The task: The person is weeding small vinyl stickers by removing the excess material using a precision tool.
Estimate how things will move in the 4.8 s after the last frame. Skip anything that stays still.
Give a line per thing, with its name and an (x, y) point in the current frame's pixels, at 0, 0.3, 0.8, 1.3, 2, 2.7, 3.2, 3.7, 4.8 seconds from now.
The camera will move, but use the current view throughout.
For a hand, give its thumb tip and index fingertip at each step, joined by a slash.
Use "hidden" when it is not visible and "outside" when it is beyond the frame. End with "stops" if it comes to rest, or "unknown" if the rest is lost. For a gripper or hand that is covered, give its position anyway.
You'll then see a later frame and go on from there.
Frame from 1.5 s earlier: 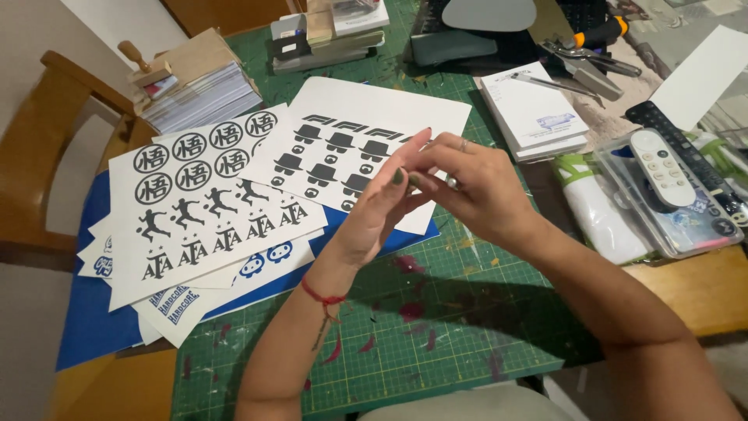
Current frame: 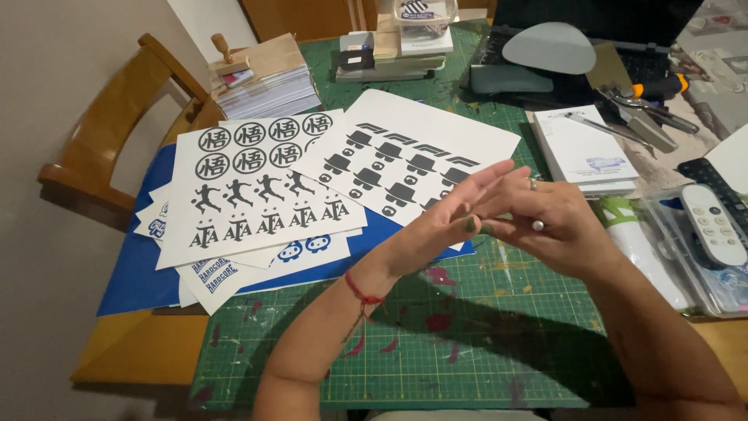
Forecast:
weeding pen with white tip: (532, 223) (514, 225) (522, 223) (537, 218) (539, 251) (557, 219) outside outside hidden
left hand: (476, 226)/(512, 161) (479, 223)/(511, 162) (486, 233)/(496, 148) (496, 243)/(495, 146) (484, 242)/(509, 161) (500, 258)/(514, 185) (498, 236)/(496, 237) (487, 250)/(494, 245) (495, 256)/(504, 255)
right hand: (473, 225)/(470, 221) (481, 223)/(470, 215) (482, 213)/(471, 208) (491, 208)/(484, 197) (486, 249)/(478, 233) (516, 200)/(502, 194) unknown

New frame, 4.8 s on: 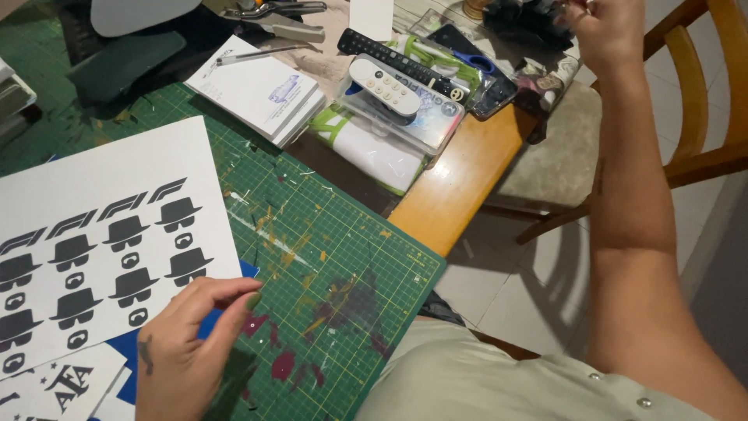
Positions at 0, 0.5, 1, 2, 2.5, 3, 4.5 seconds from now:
left hand: (249, 299)/(259, 286) (253, 302)/(260, 288) (254, 298)/(264, 286) (255, 297)/(265, 283) (257, 302)/(266, 286) (259, 278)/(257, 263) (200, 288)/(156, 245)

